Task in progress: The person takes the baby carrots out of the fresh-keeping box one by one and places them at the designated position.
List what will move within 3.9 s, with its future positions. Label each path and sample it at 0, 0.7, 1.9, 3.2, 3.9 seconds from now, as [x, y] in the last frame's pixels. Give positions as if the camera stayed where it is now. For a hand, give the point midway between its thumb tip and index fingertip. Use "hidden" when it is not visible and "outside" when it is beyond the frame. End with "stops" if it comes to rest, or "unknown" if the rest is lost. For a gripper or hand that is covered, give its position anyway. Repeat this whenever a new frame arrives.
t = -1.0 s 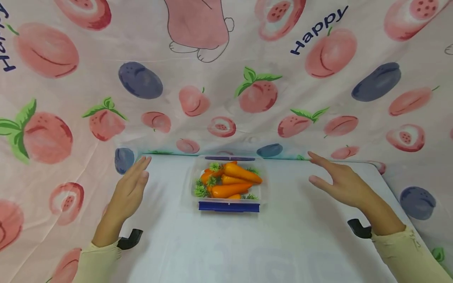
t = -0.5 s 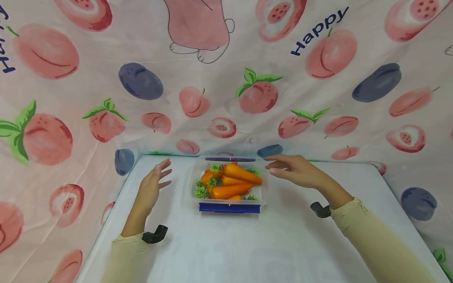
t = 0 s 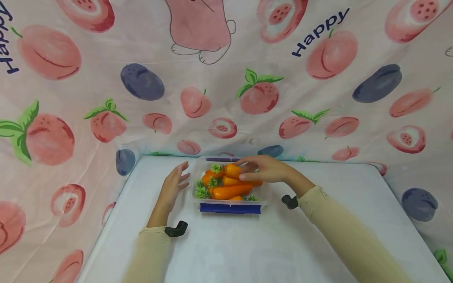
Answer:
orange toy carrot with green leaves: [231, 191] [230, 192] [231, 195] [241, 187] [251, 177]
left hand: [186, 164] [195, 170] [196, 171] unknown
right hand: [238, 172] [219, 189] [222, 194] [231, 182] [244, 170]

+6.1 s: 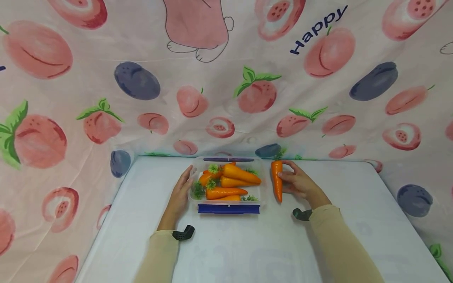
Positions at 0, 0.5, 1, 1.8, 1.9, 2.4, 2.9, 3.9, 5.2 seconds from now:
right hand: [279, 167] [277, 169] [276, 172] [276, 172] [276, 173] [281, 172] [283, 170] [266, 161] [236, 162]

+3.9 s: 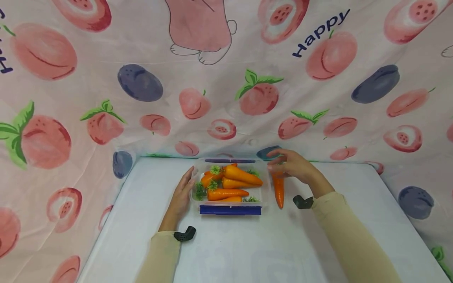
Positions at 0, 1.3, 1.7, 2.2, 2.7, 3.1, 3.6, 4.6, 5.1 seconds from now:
orange toy carrot with green leaves: [241, 175] [241, 175] [242, 176] [242, 177] [241, 177] [242, 175] [235, 186] [241, 190] [241, 191]
right hand: [268, 163] [238, 164] [232, 167] [231, 170] [231, 171] [230, 168] [236, 165] [231, 189] [231, 188]

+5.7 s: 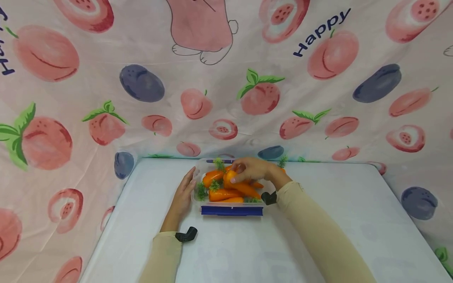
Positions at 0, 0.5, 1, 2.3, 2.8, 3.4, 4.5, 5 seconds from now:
orange toy carrot with green leaves: [241, 185] [245, 177] [251, 170] [282, 176] [293, 178] [298, 182] [293, 185] [293, 185]
right hand: [232, 177] [238, 165] [248, 155] [282, 155] [295, 161] [299, 166] [293, 173] [292, 173]

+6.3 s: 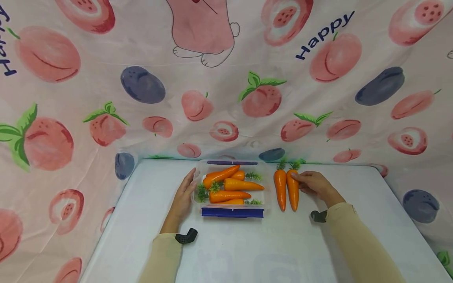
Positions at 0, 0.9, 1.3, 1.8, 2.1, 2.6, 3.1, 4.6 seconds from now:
right hand: [295, 176] [298, 164] [284, 158] [257, 161] [243, 166] [231, 174] [229, 178] [230, 183]

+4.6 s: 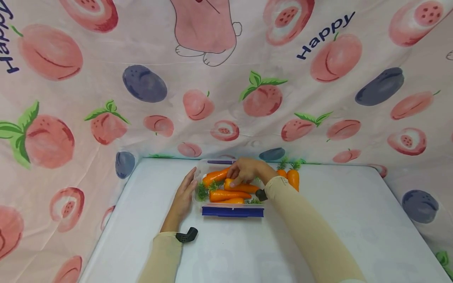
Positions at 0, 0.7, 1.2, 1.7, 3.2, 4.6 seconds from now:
orange toy carrot with green leaves: [241, 187] [240, 188] [240, 189] [239, 187] [253, 176] [283, 167]
right hand: [230, 182] [227, 184] [227, 184] [227, 179] [241, 163] [278, 149]

